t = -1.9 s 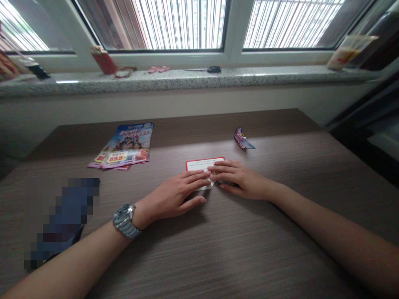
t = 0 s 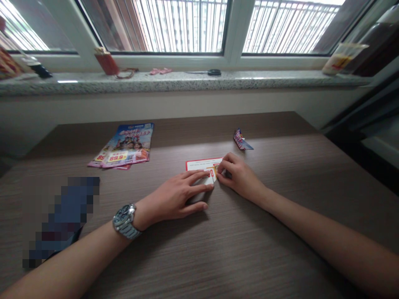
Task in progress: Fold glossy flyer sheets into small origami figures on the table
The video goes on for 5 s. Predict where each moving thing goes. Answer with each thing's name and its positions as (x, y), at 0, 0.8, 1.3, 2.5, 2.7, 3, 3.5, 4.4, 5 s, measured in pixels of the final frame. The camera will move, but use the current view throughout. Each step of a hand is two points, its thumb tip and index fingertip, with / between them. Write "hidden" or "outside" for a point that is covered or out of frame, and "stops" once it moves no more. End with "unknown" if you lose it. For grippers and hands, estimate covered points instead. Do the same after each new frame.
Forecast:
left hand: (207, 207)/(215, 189) (206, 207)/(215, 189) (206, 205)/(214, 188) (206, 205)/(215, 188) (206, 205)/(215, 188) (206, 206)/(215, 188) (207, 205)/(215, 187) (204, 202)/(216, 188) (197, 193)/(207, 190)
right hand: (219, 173)/(219, 174) (226, 164)/(228, 165) (215, 180)/(217, 183) (225, 170)/(221, 165) (225, 170)/(221, 165) (225, 170)/(220, 166) (219, 186)/(210, 175) (221, 186)/(210, 177) (221, 186)/(210, 180)

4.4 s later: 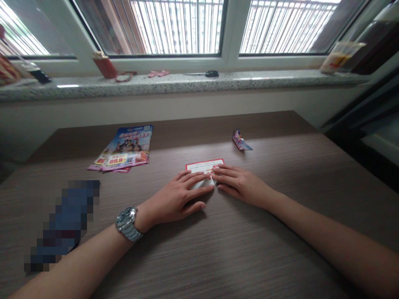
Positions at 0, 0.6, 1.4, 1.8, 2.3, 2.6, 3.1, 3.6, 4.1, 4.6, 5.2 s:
left hand: (204, 204)/(216, 189) (197, 195)/(207, 191) (196, 192)/(206, 189) (198, 192)/(205, 188) (198, 185)/(205, 178) (199, 183)/(206, 176) (200, 180)/(197, 179) (198, 184)/(202, 179) (200, 195)/(209, 184) stops
right hand: (220, 187)/(210, 179) (221, 188)/(210, 182) (221, 188)/(210, 185) (220, 193)/(208, 188) (218, 197)/(206, 191) (218, 196)/(204, 191) (218, 197)/(204, 191) (218, 196)/(202, 190) (218, 195)/(204, 184) (218, 193)/(206, 182) (219, 196)/(208, 190)

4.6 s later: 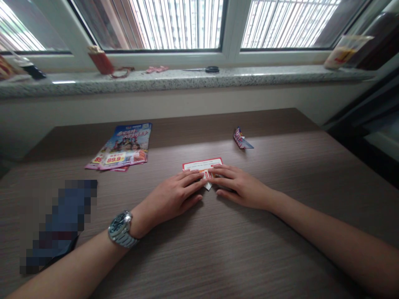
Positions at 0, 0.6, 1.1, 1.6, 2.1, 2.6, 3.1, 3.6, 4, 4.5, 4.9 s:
left hand: (201, 197)/(211, 181) (201, 197)/(210, 181) (201, 197)/(211, 182) (203, 201)/(212, 185) (204, 202)/(214, 185) (200, 205)/(213, 191) (200, 208)/(215, 193) (202, 212)/(216, 193) (203, 214)/(215, 192) stops
right hand: (218, 193)/(206, 181) (220, 196)/(208, 189) (218, 199)/(207, 186) (217, 195)/(207, 173) (216, 193)/(206, 175) (217, 193)/(206, 175) (217, 193)/(206, 175) (218, 191)/(208, 177) (218, 194)/(206, 179) (219, 189)/(211, 181) (219, 190)/(212, 185)

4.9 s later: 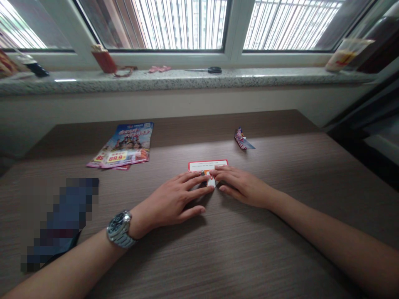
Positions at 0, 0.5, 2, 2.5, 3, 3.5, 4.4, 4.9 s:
left hand: (204, 211)/(215, 189) (205, 210)/(216, 189) (204, 210)/(215, 193) (203, 208)/(214, 186) (200, 198)/(214, 188) (185, 179)/(195, 175) (203, 202)/(214, 185) (206, 203)/(217, 184)
right hand: (221, 190)/(214, 185) (220, 193)/(208, 178) (216, 186)/(208, 183) (216, 187)/(209, 184) (213, 190)/(210, 184) (213, 191)/(210, 184) (213, 190)/(210, 182) (216, 185)/(212, 180)

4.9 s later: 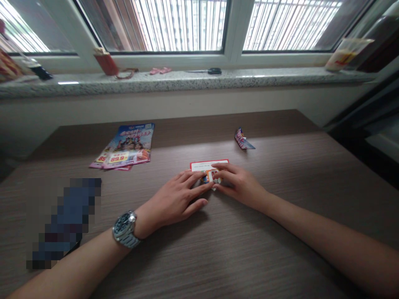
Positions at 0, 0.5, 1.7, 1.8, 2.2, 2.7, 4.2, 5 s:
right hand: (216, 185)/(212, 180) (219, 180)/(221, 182) (226, 176)/(217, 172) (225, 177)/(216, 174) (225, 177)/(217, 175) (225, 179)/(218, 176) (221, 184)/(211, 175) (221, 188)/(209, 177)

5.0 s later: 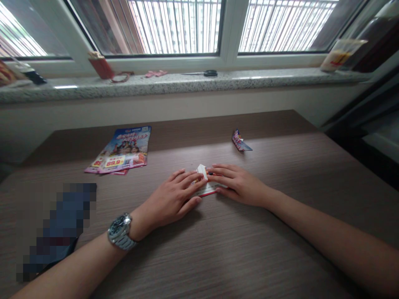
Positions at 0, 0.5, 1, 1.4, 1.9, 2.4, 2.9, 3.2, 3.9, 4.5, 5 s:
left hand: (200, 200)/(209, 182) (199, 197)/(209, 182) (200, 199)/(210, 182) (200, 198)/(210, 184) (200, 200)/(210, 184) (198, 193)/(208, 186) (198, 194)/(208, 186) (197, 188)/(204, 179) (196, 190)/(209, 184) (195, 192)/(208, 184) (197, 195)/(207, 184)
right hand: (218, 191)/(206, 180) (217, 191)/(206, 182) (217, 195)/(207, 182) (217, 201)/(207, 183) (216, 195)/(207, 184) (216, 194)/(208, 184) (216, 188)/(212, 188) (215, 184)/(211, 183) (213, 181)/(209, 178) (214, 192)/(203, 184) (215, 195)/(204, 184)

